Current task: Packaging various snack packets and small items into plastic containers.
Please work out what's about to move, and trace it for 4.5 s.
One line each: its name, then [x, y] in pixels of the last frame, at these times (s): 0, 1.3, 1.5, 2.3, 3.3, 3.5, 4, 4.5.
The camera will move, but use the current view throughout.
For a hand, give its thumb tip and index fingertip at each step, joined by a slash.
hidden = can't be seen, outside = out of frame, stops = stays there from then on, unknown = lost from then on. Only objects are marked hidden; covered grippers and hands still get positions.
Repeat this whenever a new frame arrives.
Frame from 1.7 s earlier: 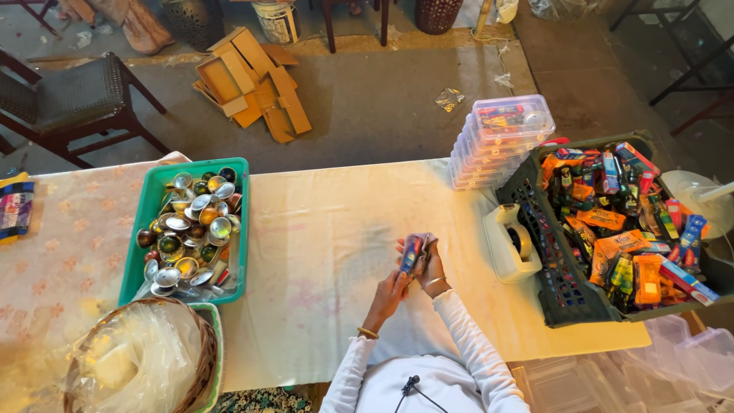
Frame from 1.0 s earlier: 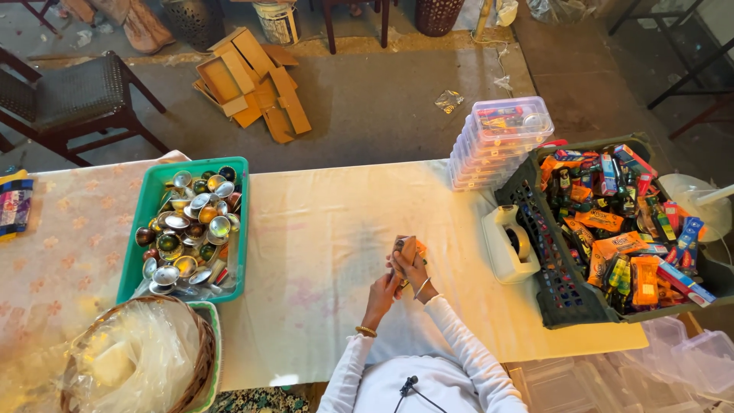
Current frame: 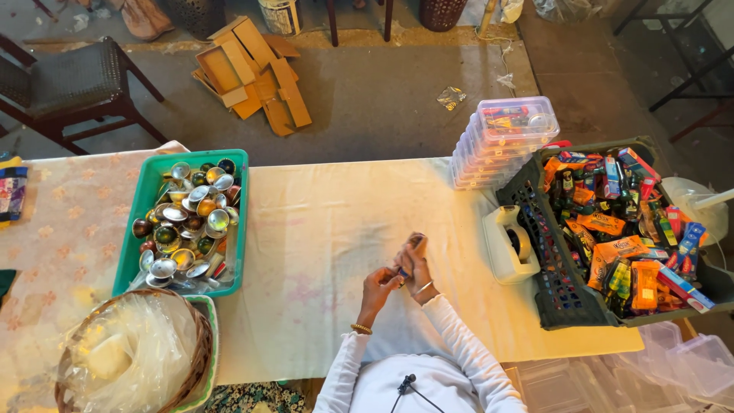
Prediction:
small blue and red box: [405, 259] [404, 247] [389, 247] [375, 265] [390, 263] [397, 267] [399, 267] [409, 270]
brown wiping cloth: [411, 250] [400, 262] [394, 263] [392, 268] [405, 251] [409, 248] [410, 249] [429, 244]
left hand: [401, 277]/[400, 275] [356, 257]/[401, 254] [371, 259]/[377, 250] [359, 256]/[359, 253] [394, 271]/[389, 266] [399, 279]/[391, 266] [399, 280]/[396, 273] [390, 274]/[405, 284]
right hand: [411, 244]/[408, 251] [392, 258]/[399, 246] [387, 266]/[389, 261] [389, 270]/[386, 260] [398, 247]/[392, 251] [401, 240]/[397, 243] [401, 241]/[401, 248] [430, 234]/[430, 235]

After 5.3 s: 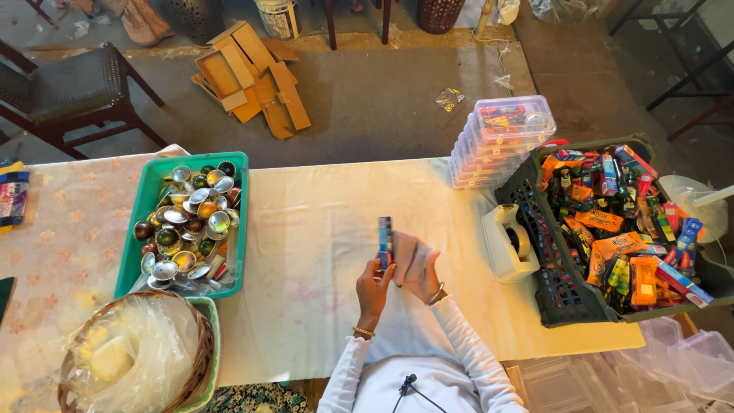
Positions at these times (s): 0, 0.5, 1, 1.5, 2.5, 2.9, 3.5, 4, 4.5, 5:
small blue and red box: [385, 243] [407, 255] [404, 269] [402, 268] [402, 259] [381, 244] [380, 258] [383, 260] [383, 262] [387, 266]
brown wiping cloth: [411, 258] [405, 258] [408, 253] [408, 252] [405, 257] [392, 259] [389, 267] [391, 269] [401, 262] [410, 256]
left hand: [393, 265]/[386, 259] [409, 285]/[399, 274] [399, 275]/[403, 280] [397, 279]/[404, 288] [400, 280]/[389, 277] [383, 242]/[376, 228] [371, 251]/[371, 240] [380, 256]/[382, 249] [362, 255]/[366, 252] [382, 268]/[378, 264]
right hand: [442, 250]/[399, 241] [408, 241]/[405, 236] [404, 246]/[404, 245] [411, 237]/[406, 241] [403, 248]/[404, 247] [385, 259]/[386, 252] [378, 270]/[382, 264] [378, 278]/[381, 278] [391, 261]/[393, 256] [407, 251]/[405, 253]

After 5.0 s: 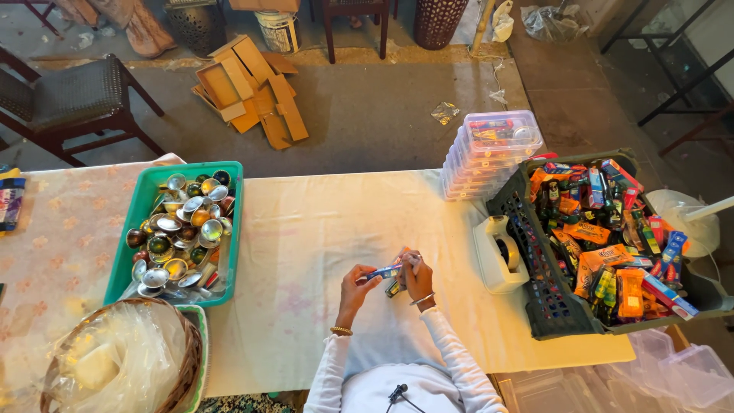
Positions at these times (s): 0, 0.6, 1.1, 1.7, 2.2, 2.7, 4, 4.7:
small blue and red box: [383, 272] [396, 255] [388, 243] [374, 279] [385, 258] [373, 251] [379, 254] [388, 285]
brown wiping cloth: [406, 263] [396, 273] [385, 261] [382, 260] [384, 263] [373, 264] [378, 274] [396, 275]
left hand: [379, 274]/[375, 270] [386, 275]/[381, 264] [381, 276]/[378, 262] [372, 291]/[366, 275] [381, 288]/[375, 272] [379, 281]/[367, 268] [373, 279]/[379, 285] [378, 287]/[383, 288]
right hand: [403, 257]/[401, 260] [413, 255]/[382, 253] [387, 249]/[384, 244] [393, 239]/[381, 246] [377, 257]/[383, 253] [372, 255]/[374, 249] [383, 259]/[373, 257] [398, 256]/[393, 253]

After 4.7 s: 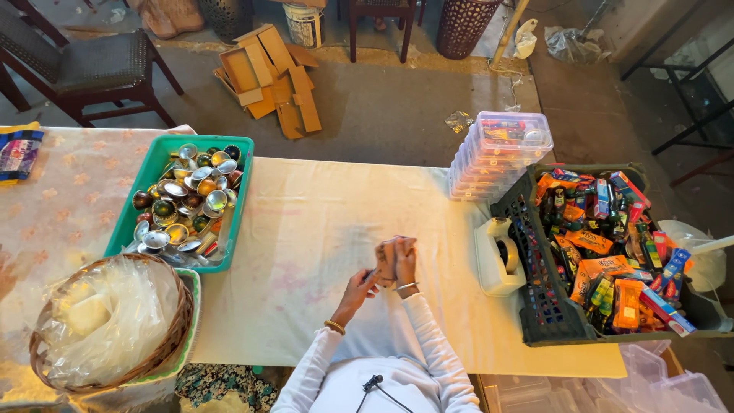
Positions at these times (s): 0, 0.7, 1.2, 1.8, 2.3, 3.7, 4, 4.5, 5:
small blue and red box: [383, 268] [387, 262] [389, 269] [382, 263] [384, 266] [391, 271] [382, 250] [370, 258] [363, 261]
brown wiping cloth: [392, 258] [395, 255] [401, 255] [390, 253] [393, 253] [404, 249] [379, 254] [374, 275] [373, 274]
left hand: [373, 270]/[378, 272] [387, 279]/[376, 264] [388, 274]/[392, 288] [386, 273]/[388, 285] [389, 275]/[387, 280] [375, 271]/[387, 291] [373, 271]/[380, 289] [368, 255]/[365, 244] [352, 254]/[353, 244]
right hand: [396, 239]/[392, 236] [412, 243]/[398, 243] [416, 243]/[400, 242] [389, 250]/[387, 247] [394, 249]/[392, 250] [411, 242]/[398, 242] [375, 258]/[374, 255] [365, 277]/[372, 259] [369, 277]/[377, 257]

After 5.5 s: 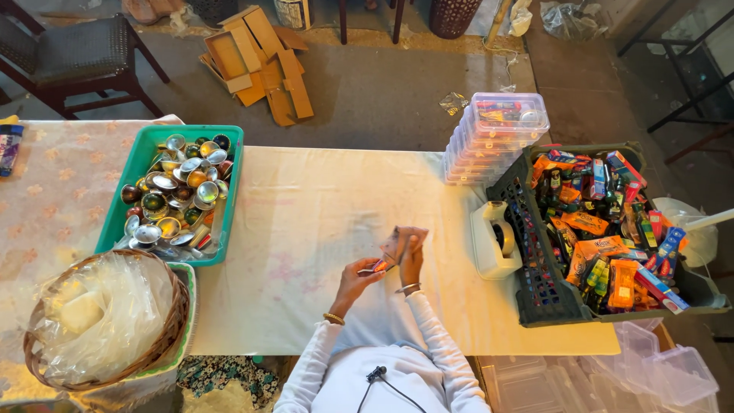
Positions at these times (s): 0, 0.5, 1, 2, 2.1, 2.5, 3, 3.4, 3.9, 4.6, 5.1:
small blue and red box: [377, 266] [382, 266] [397, 254] [397, 242] [401, 242] [388, 242] [387, 255] [385, 260] [382, 259] [364, 247] [363, 258]
brown wiping cloth: [403, 243] [388, 253] [402, 251] [388, 255] [389, 254] [379, 252] [385, 251] [389, 255] [390, 254] [372, 269] [377, 270]
left hand: [383, 275]/[382, 261] [385, 276]/[377, 264] [389, 271]/[392, 269] [391, 272]/[378, 268] [385, 272]/[379, 262] [371, 268]/[372, 269] [381, 274]/[373, 266] [381, 280]/[372, 273] [376, 273]/[371, 267] [359, 243]/[355, 233] [347, 248]/[347, 241]
right hand: [419, 237]/[409, 236] [380, 246]/[381, 247] [421, 233]/[405, 235] [400, 239]/[390, 240] [391, 239]/[387, 237] [383, 244]/[380, 240] [394, 244]/[393, 238] [388, 244]/[387, 242] [402, 237]/[388, 237] [365, 269]/[370, 260] [366, 272]/[377, 265]

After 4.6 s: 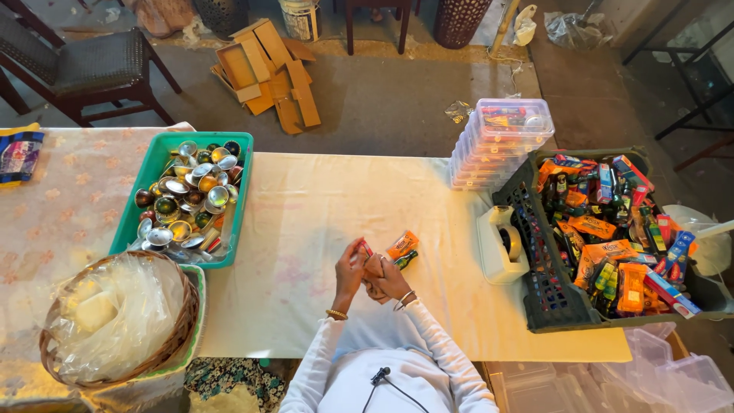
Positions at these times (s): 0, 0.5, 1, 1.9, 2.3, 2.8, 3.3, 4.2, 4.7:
small blue and red box: [367, 251] [366, 262] [377, 265] [397, 267] [390, 271] [397, 269] [377, 244] [403, 257] [399, 262]
brown wiping cloth: [375, 273] [379, 274] [381, 273] [409, 262] [391, 256] [411, 251] [401, 251] [410, 254] [400, 254]
left hand: [361, 247]/[358, 237] [350, 252]/[350, 246] [372, 263]/[371, 257] [380, 282]/[385, 281] [387, 282]/[390, 282] [383, 285]/[390, 289] [371, 263]/[365, 253] [387, 277]/[390, 275] [384, 279]/[385, 277]
right hand: [368, 272]/[372, 264] [369, 276]/[380, 269] [371, 277]/[381, 267] [406, 243]/[402, 249] [387, 253]/[387, 255] [411, 245]/[407, 245] [419, 246]/[404, 260] [422, 238]/[406, 245] [397, 244]/[393, 251]

